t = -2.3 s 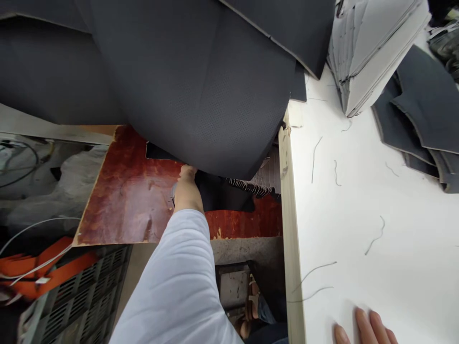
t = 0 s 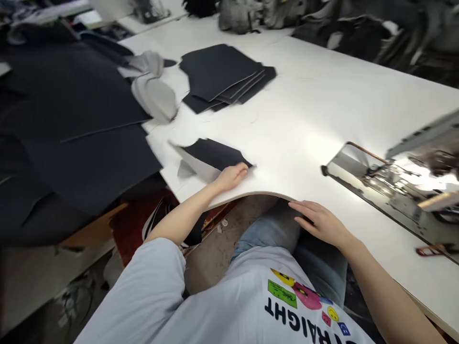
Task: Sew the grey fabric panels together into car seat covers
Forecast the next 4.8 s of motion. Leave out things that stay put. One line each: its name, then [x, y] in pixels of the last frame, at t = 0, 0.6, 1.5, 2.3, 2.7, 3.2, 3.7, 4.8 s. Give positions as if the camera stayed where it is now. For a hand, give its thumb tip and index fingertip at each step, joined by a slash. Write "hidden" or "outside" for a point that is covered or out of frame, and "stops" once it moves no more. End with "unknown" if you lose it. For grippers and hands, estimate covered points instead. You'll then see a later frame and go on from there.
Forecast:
curved black-and-grey fabric side piece: [212, 159] [248, 125] [301, 144] [306, 157] [293, 155] [302, 188] [300, 193] [306, 239]
large grey-backed black panel with white strips: [219, 71] [219, 71] [219, 71] [221, 64] [238, 79] [242, 101] [247, 135] [265, 166]
left hand: [244, 170]/[243, 173] [279, 143]/[271, 147] [314, 181]/[301, 182] [211, 91]/[206, 92] [243, 116]/[240, 118] unknown
right hand: [295, 218]/[285, 207] [355, 219]/[347, 209] [368, 227]/[365, 210] [329, 156]/[317, 146] [317, 158]/[305, 146] [326, 195]/[312, 180] [315, 203]/[306, 190] [307, 211]/[302, 207]

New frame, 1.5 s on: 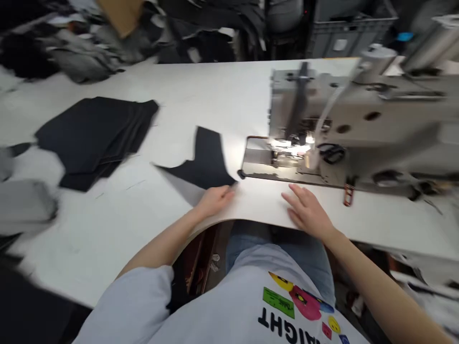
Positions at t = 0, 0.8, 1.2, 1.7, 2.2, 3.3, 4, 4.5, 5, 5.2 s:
curved black-and-grey fabric side piece: [201, 170] [226, 168] [213, 175] [231, 204] [231, 210] [257, 251] [266, 247] stops
large grey-backed black panel with white strips: [86, 132] [83, 127] [108, 136] [115, 163] [127, 205] [187, 206] [200, 199] [204, 193] [206, 193] [213, 189]
left hand: [234, 194]/[226, 201] [89, 160]/[87, 163] [142, 167]/[141, 169] unknown
right hand: [293, 205]/[284, 193] [240, 159]/[228, 154] [232, 166]/[218, 160] [254, 196]/[236, 191] [249, 209]/[236, 204] [246, 222]/[243, 219] [261, 233]/[256, 230] [259, 227]/[253, 223] [262, 226]/[258, 223] [262, 224]/[258, 223]

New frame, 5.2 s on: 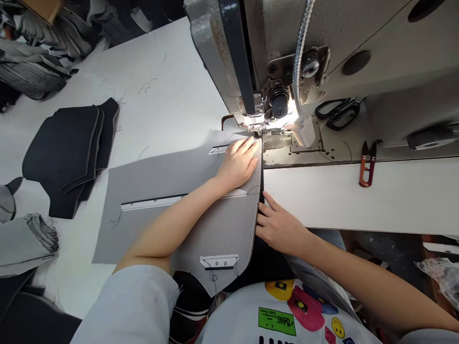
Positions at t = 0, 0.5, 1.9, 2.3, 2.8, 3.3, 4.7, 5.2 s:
curved black-and-grey fabric side piece: [264, 256] [264, 255] [262, 255] [255, 254] [264, 239] [262, 244] [262, 256] [263, 259]
large grey-backed black panel with white strips: [183, 203] [183, 201] [179, 199] [199, 195] [245, 185] [228, 181] [185, 199] [182, 204]
long white strip with black edge: hidden hidden hidden hidden outside outside [327, 255] [313, 223]
left hand: [255, 158]/[257, 143] [255, 158]/[259, 143] [255, 155]/[259, 142] [258, 158]/[271, 139] [257, 164]/[279, 143] [259, 161]/[277, 140] [255, 158]/[258, 142] [254, 172]/[256, 156]
right hand: [255, 229]/[251, 227] [257, 226]/[252, 226] [258, 226]/[251, 223] [261, 236]/[248, 232] [424, 233]/[429, 229] outside [308, 214]/[282, 211] [318, 224]/[296, 216]

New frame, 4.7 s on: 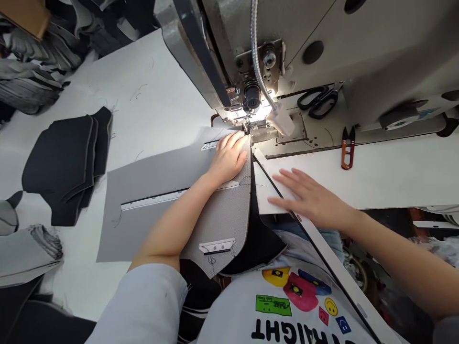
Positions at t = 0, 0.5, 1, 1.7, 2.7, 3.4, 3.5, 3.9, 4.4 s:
curved black-and-grey fabric side piece: [257, 244] [257, 246] [246, 239] [225, 258] [224, 249] [241, 241] [242, 241] [241, 227] [236, 228]
large grey-backed black panel with white strips: [179, 196] [176, 200] [182, 195] [183, 186] [181, 187] [187, 182] [187, 182] [186, 170] [188, 165]
long white strip with black edge: [312, 234] [298, 206] [279, 217] [255, 225] [253, 225] [264, 235] [264, 235] hidden hidden
left hand: [244, 152]/[246, 137] [242, 165]/[244, 150] [263, 278]/[242, 268] [244, 170]/[247, 142] [235, 163]/[248, 143] [239, 165]/[246, 143] [239, 162]/[246, 141] [248, 169]/[247, 141] [239, 171]/[245, 148]
right hand: [295, 199]/[269, 198] [302, 206]/[283, 201] [267, 206]/[255, 176] [248, 190]/[246, 166] [250, 184]/[239, 180] [252, 191]/[242, 181] [250, 193]/[242, 181] [254, 214]/[245, 198] [248, 205]/[243, 204]

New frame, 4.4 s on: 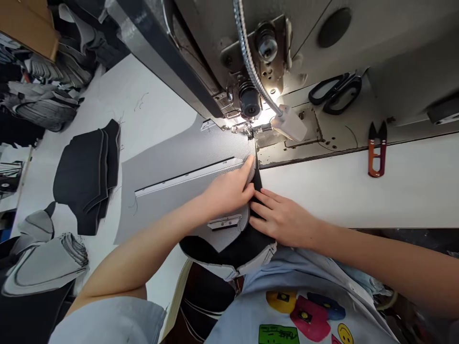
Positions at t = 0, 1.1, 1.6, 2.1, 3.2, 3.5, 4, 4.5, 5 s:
curved black-and-grey fabric side piece: [244, 248] [252, 231] [255, 232] [257, 232] [246, 199] [243, 193] [245, 181] [244, 178] [245, 161]
large grey-backed black panel with white strips: [188, 180] [186, 183] [188, 180] [189, 181] [180, 166] [181, 158] [177, 150] [182, 148] [182, 140]
left hand: [245, 182]/[250, 154] [229, 140]/[222, 128] unknown
right hand: [256, 220]/[251, 218] [270, 204]/[251, 203] [280, 205]/[258, 202] [279, 206]/[256, 201] [273, 190]/[254, 186] [265, 187]/[248, 180] [263, 181]/[248, 174] [252, 199]/[238, 193] [250, 181]/[239, 174]

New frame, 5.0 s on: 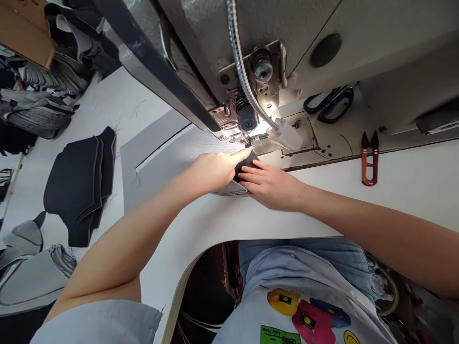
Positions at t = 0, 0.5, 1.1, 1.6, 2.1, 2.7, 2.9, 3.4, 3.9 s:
curved black-and-grey fabric side piece: [242, 170] [251, 159] [247, 162] [248, 161] [249, 165] [251, 168] [251, 165] [252, 166] hidden
large grey-backed black panel with white strips: [179, 151] [180, 145] [171, 150] [171, 150] [179, 151] [178, 158] [177, 161] [174, 166] [169, 168]
left hand: [227, 167]/[246, 151] [240, 159]/[247, 153] [221, 144]/[220, 147] [222, 173]/[240, 153] [231, 159]/[248, 153] [236, 164]/[247, 155] [236, 165]/[247, 152] [236, 165]/[246, 161] [236, 158]/[240, 164]
right hand: [248, 189]/[237, 183] [243, 191]/[234, 176] [244, 193]/[236, 175] [245, 193]/[237, 176] [236, 192]/[227, 181] [218, 212]/[222, 181] [216, 204]/[220, 180] [220, 208]/[225, 187] [224, 203]/[226, 178]

